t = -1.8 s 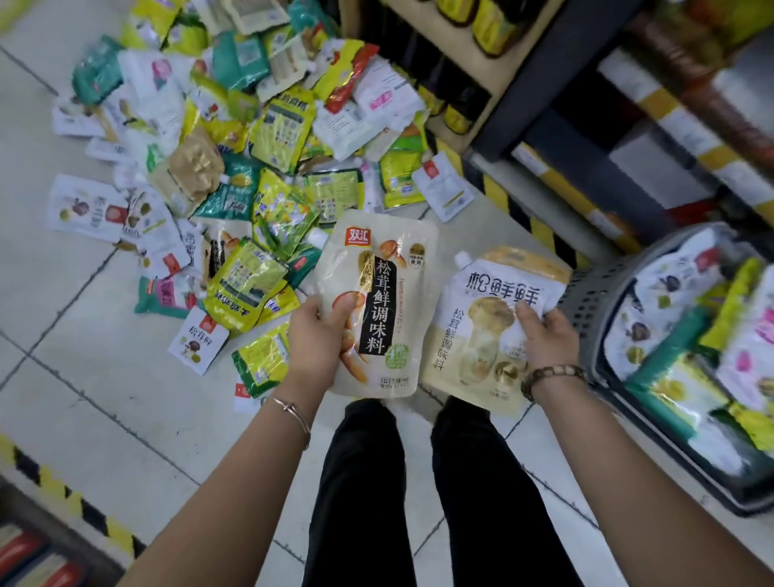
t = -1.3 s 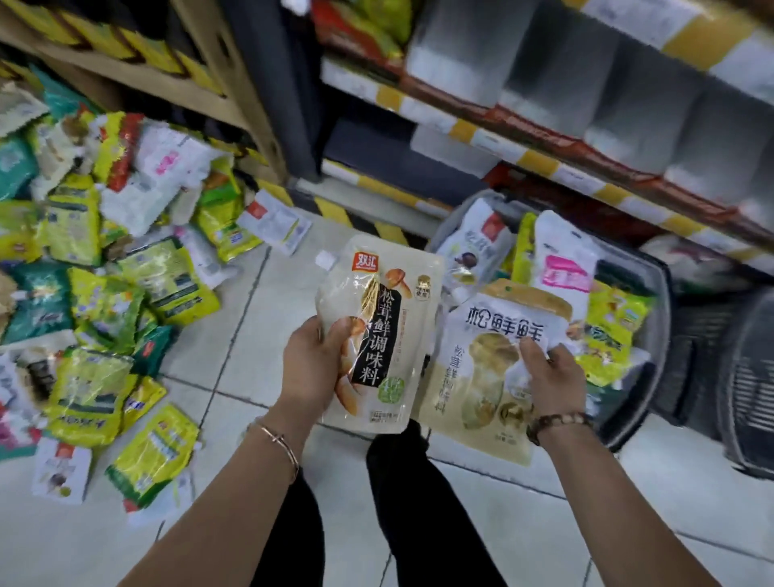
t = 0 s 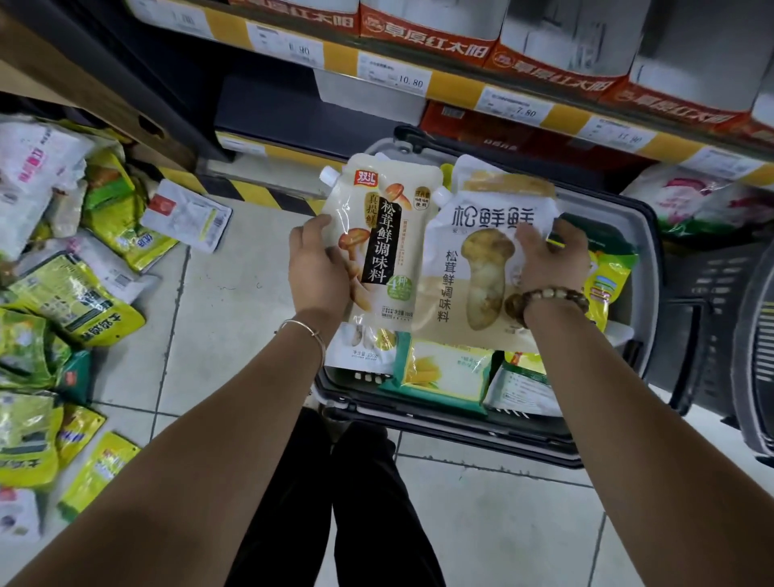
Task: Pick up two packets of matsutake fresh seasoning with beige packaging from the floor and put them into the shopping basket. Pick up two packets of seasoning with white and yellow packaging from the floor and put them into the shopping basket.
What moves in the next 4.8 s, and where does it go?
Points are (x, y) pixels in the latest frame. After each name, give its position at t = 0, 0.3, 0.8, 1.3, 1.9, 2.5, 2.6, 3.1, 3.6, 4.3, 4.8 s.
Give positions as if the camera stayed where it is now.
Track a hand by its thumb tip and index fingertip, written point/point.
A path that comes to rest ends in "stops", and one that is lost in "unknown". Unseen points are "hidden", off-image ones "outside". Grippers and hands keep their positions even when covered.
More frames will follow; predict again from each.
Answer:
beige matsutake seasoning pouch with black label: (380, 240) (381, 231) (366, 232) (355, 237) stops
beige and white matsutake seasoning pouch: (484, 258) (472, 253) (451, 243) (433, 226) stops
small white seasoning packet with red tag: (119, 531) (119, 531) (119, 531) (119, 531) (119, 531) (119, 531) (119, 531) (119, 531) (122, 531) (112, 526) (6, 570)
yellow spouted seasoning pouch with green base: (99, 474) (99, 474) (99, 474) (99, 474) (99, 474) (99, 474) (99, 474) (99, 474) (109, 488) (94, 478) (12, 472)
left hand: (323, 251)/(325, 216) (369, 256)/(352, 224) (399, 277)/(385, 243) (323, 287)/(306, 259) outside outside outside (92, 544)/(94, 554) (127, 518)/(137, 546) (113, 526)/(117, 533) (13, 572)/(12, 576)
right hand: (519, 222)/(544, 220) (486, 230)/(523, 207) (420, 280)/(453, 227) (399, 275)/(428, 235) (69, 410)/(66, 363) outside outside (53, 487)/(48, 469) (109, 487)/(82, 464) (89, 460)/(81, 456) (14, 459)/(11, 451)

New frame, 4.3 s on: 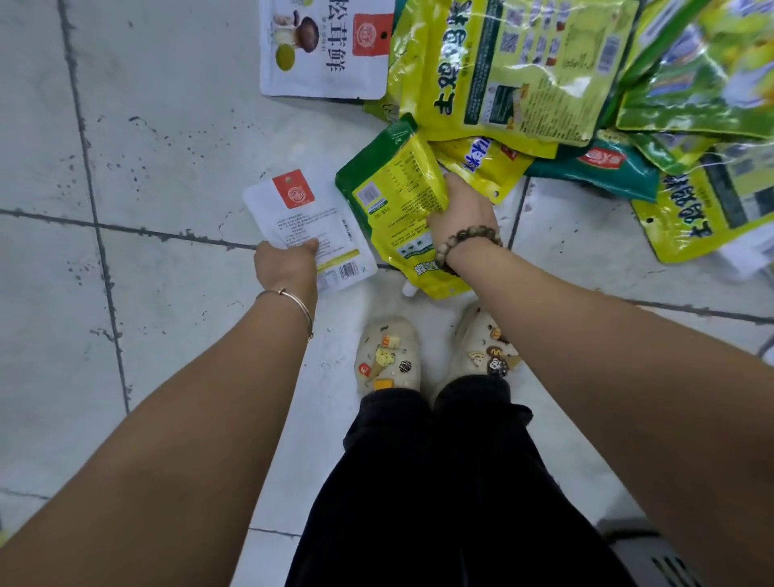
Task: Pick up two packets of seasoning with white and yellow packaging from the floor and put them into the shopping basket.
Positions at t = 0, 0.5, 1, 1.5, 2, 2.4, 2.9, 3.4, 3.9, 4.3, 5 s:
small white seasoning packet with red tag: (310, 232) (329, 223) (697, 482) outside outside outside outside outside outside outside outside
yellow spouted seasoning pouch with green base: (402, 208) (578, 251) outside outside outside outside outside outside outside outside outside
left hand: (316, 242)/(298, 240) (335, 254)/(316, 236) outside/(666, 499) outside outside outside outside outside outside outside outside
right hand: (443, 208)/(440, 180) (630, 273)/(635, 244) outside outside outside outside outside outside outside outside outside

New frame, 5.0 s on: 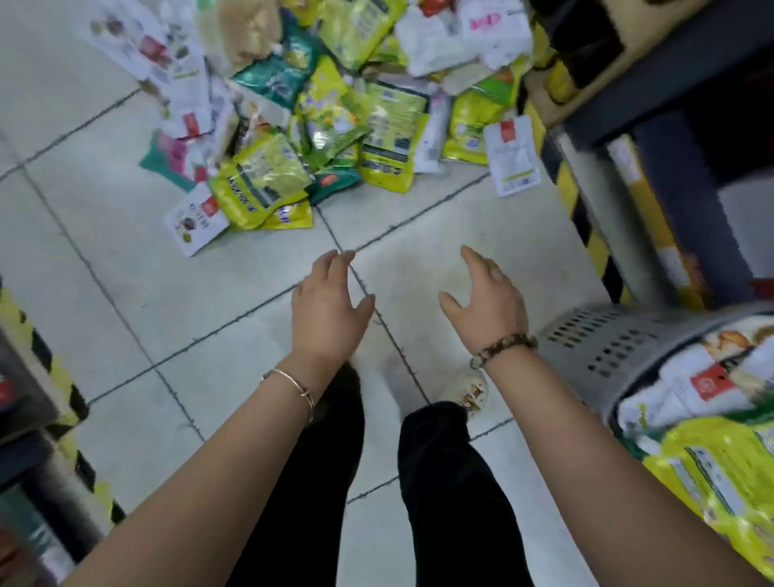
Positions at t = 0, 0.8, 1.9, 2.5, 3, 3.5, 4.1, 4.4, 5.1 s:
small white seasoning packet with red tag: (197, 219) (197, 219) (198, 220) (177, 219) (113, 131) outside hidden hidden hidden
yellow chicken bouillon pouch with dark green panel: (260, 179) (260, 179) (267, 183) (259, 187) (248, 120) outside hidden hidden outside
left hand: (367, 296)/(347, 254) (173, 225)/(152, 197) (199, 217)/(189, 202) (169, 205)/(156, 209) (95, 102)/(91, 103) unknown
right hand: (443, 289)/(464, 242) (250, 169)/(253, 135) (267, 183)/(263, 158) (262, 173)/(279, 161) (255, 102)/(284, 122) unknown

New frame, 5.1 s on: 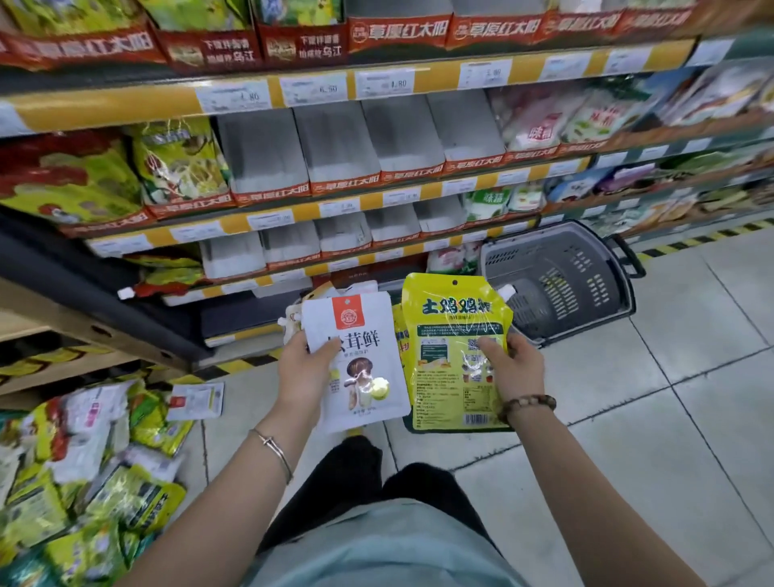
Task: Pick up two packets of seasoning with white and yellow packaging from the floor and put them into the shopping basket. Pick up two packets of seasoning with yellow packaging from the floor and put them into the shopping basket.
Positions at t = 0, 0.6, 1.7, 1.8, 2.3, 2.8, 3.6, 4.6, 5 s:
small white seasoning packet with red tag: (356, 359) (365, 331) (389, 312) (389, 312) (382, 308) stops
yellow chicken bouillon pouch with dark green panel: (456, 352) (437, 320) (416, 309) (416, 309) (407, 310) stops
yellow seasoning pouch with cartoon chicken: (85, 554) (85, 554) (85, 554) (85, 554) (85, 554) (85, 554) (85, 554) (89, 547) (100, 544)
left hand: (336, 334)/(337, 325) (341, 319)/(339, 315) (390, 318)/(369, 305) (390, 318)/(369, 305) (361, 323)/(351, 307) (220, 441)/(201, 433) (78, 554)/(60, 562) (82, 559)/(72, 572) (72, 550)/(87, 578)
right hand: (480, 335)/(486, 348) (449, 308)/(453, 314) (396, 319)/(414, 300) (396, 319)/(414, 300) (381, 320)/(389, 299) (263, 397)/(258, 377) (113, 479)/(115, 462) (131, 486)/(142, 463) (125, 489)/(152, 456)

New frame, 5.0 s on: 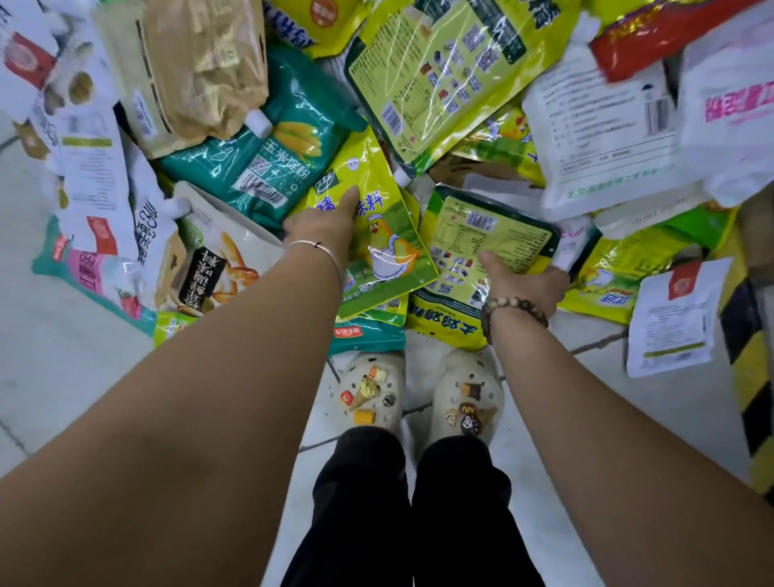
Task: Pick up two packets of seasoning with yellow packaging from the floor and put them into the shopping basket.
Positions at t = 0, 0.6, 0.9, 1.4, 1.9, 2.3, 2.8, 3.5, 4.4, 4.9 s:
yellow seasoning pouch with cartoon chicken: (366, 228) (388, 226) (382, 285) (450, 426) outside hidden outside outside outside outside
yellow chicken bouillon pouch with dark green panel: (478, 264) (485, 276) (527, 316) (655, 526) outside outside outside outside outside outside
left hand: (355, 183)/(309, 222) (365, 216)/(343, 228) (367, 272)/(346, 279) (446, 374)/(397, 395) outside unknown
right hand: (480, 247)/(544, 266) (498, 256)/(543, 270) (563, 305)/(619, 323) outside outside outside outside outside outside outside

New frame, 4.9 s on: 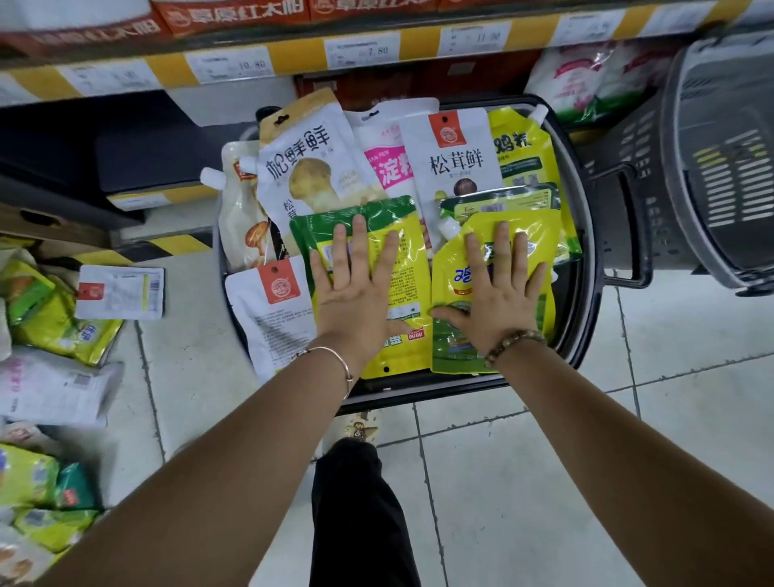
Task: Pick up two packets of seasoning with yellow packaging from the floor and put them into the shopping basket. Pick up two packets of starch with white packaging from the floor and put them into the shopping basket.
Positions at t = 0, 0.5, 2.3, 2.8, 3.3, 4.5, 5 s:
yellow seasoning pouch with cartoon chicken: (493, 290) (463, 305) hidden hidden hidden hidden hidden
left hand: (416, 322)/(386, 226) (262, 346)/(232, 295) outside outside outside outside outside
right hand: (428, 307)/(477, 230) (310, 316)/(317, 258) outside outside outside outside outside

